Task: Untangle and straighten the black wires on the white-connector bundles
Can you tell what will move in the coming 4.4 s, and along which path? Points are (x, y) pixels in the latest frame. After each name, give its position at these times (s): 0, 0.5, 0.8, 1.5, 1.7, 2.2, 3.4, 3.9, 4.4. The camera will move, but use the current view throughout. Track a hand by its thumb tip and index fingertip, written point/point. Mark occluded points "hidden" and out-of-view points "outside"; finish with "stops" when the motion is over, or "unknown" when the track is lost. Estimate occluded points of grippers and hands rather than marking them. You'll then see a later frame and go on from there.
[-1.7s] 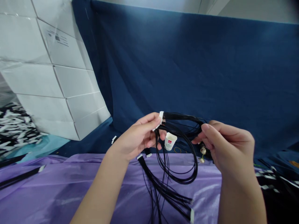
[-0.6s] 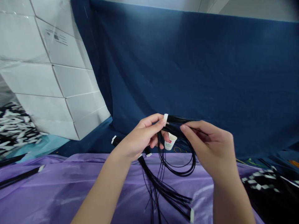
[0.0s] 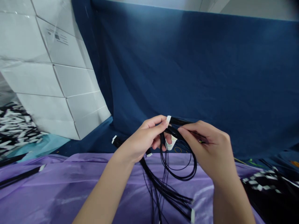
black wire bundle with white connectors: (179, 134) (179, 134) (179, 129) (179, 125) (179, 125) (179, 123) (179, 123) (179, 129) (177, 124)
left hand: (173, 120)/(170, 131) (172, 119)/(170, 130) (162, 113)/(160, 121) (161, 113)/(162, 119) (162, 112)/(163, 120) (161, 113)/(162, 120) (161, 112)/(160, 120) (164, 114)/(163, 122) (158, 112)/(158, 118)
right hand: (182, 130)/(179, 134) (182, 130)/(180, 132) (193, 124)/(199, 120) (174, 133)/(170, 128) (171, 136)/(167, 127) (169, 136)/(166, 135) (174, 134)/(174, 139) (188, 124)/(186, 123) (223, 121)/(218, 120)

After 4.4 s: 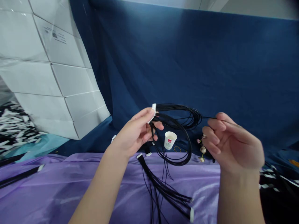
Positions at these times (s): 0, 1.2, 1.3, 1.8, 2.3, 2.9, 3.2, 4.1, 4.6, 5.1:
black wire bundle with white connectors: (175, 123) (177, 129) (177, 129) (178, 130) (178, 130) (178, 130) (178, 131) (179, 137) (177, 126) (182, 124)
left hand: (156, 111)/(156, 117) (162, 114)/(161, 122) (163, 114)/(161, 123) (164, 114)/(161, 124) (163, 114)/(161, 123) (163, 114)/(160, 123) (163, 115)/(161, 124) (170, 119)/(170, 129) (158, 110)/(158, 119) (154, 108)/(158, 114)
right hand: (220, 119)/(216, 119) (194, 133)/(195, 138) (195, 133)/(196, 138) (196, 135)/(196, 141) (196, 134)/(197, 144) (196, 135)/(197, 144) (193, 133)/(194, 142) (184, 127)/(180, 130) (197, 125)/(202, 120) (172, 131)/(172, 143)

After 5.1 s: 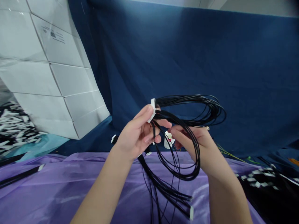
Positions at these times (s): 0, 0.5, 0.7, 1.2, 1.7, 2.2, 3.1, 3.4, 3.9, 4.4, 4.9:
black wire bundle with white connectors: (181, 123) (186, 131) (187, 133) (189, 135) (185, 129) (176, 124) (177, 127) (177, 129) (177, 129) (177, 128) (175, 133)
left hand: (154, 107)/(158, 113) (158, 109)/(161, 118) (159, 109)/(160, 118) (160, 109)/(167, 118) (160, 109)/(162, 118) (158, 110)/(159, 118) (161, 111)/(161, 120) (163, 112)/(160, 122) (162, 112)/(160, 121) (162, 113)/(162, 122) (167, 115)/(165, 126)
right hand: (172, 130)/(172, 142) (164, 135)/(160, 134) (162, 135)/(159, 130) (164, 133)/(162, 132) (165, 131)/(164, 137) (195, 123)/(191, 126) (255, 112)/(236, 108) (209, 125)/(207, 121) (199, 127)/(196, 133) (191, 131)/(188, 138) (181, 130)/(178, 134)

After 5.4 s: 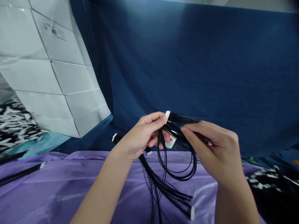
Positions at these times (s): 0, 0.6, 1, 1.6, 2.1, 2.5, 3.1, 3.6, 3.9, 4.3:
black wire bundle with white connectors: (179, 134) (180, 134) (180, 135) (179, 126) (180, 127) (181, 127) (176, 119) (177, 119) (178, 118) (180, 121)
left hand: (170, 115)/(168, 128) (173, 118)/(170, 130) (172, 117)/(171, 129) (162, 110)/(162, 118) (164, 111)/(165, 120) (165, 112)/(164, 121) (155, 106)/(154, 114) (156, 108)/(157, 114) (156, 107)/(156, 114) (159, 108)/(159, 116)
right hand: (185, 130)/(181, 134) (184, 128)/(181, 131) (184, 129)/(180, 131) (189, 136)/(190, 124) (175, 134)/(182, 123) (174, 129)/(182, 122) (174, 129)/(181, 134) (167, 138)/(164, 138) (171, 131)/(173, 137) (221, 119)/(219, 118)

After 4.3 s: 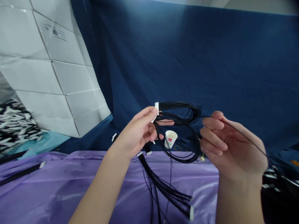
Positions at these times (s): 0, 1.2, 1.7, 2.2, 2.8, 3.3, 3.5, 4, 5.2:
black wire bundle with white connectors: (179, 121) (179, 125) (182, 127) (181, 128) (181, 128) (181, 131) (180, 132) (175, 134) (171, 115)
left hand: (158, 108)/(159, 116) (161, 111)/(160, 119) (165, 113)/(165, 121) (166, 112)/(169, 119) (169, 113)/(170, 121) (175, 118)/(174, 126) (176, 119)/(176, 129) (174, 121)/(173, 132) (147, 105)/(148, 110)
right hand: (220, 119)/(217, 118) (222, 118)/(227, 125) (196, 128)/(201, 139) (195, 130)/(200, 141) (195, 132)/(203, 145) (194, 132)/(199, 146) (186, 130)/(189, 144) (178, 134)/(186, 146) (175, 149)/(174, 157)

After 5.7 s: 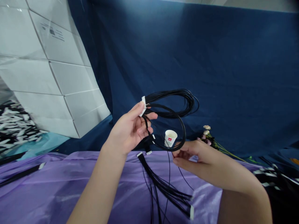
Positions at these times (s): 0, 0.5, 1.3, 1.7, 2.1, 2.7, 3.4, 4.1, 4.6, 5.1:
black wire bundle with white connectors: (170, 114) (171, 115) (175, 125) (177, 128) (177, 130) stops
left hand: (144, 104)/(146, 109) (148, 104)/(148, 110) (158, 109)/(158, 118) (161, 110)/(161, 120) (165, 115)/(162, 123) (169, 116)/(165, 126) (170, 117)/(168, 126) (169, 117)/(166, 126) stops
right hand: (175, 157)/(175, 164) (209, 134)/(202, 135) (240, 121)/(229, 111) (295, 107)/(268, 110) (195, 134)/(194, 135) (188, 133)/(185, 135) (188, 134)/(185, 136) (185, 132)/(181, 132) (188, 130)/(182, 131) (191, 129)/(184, 132)

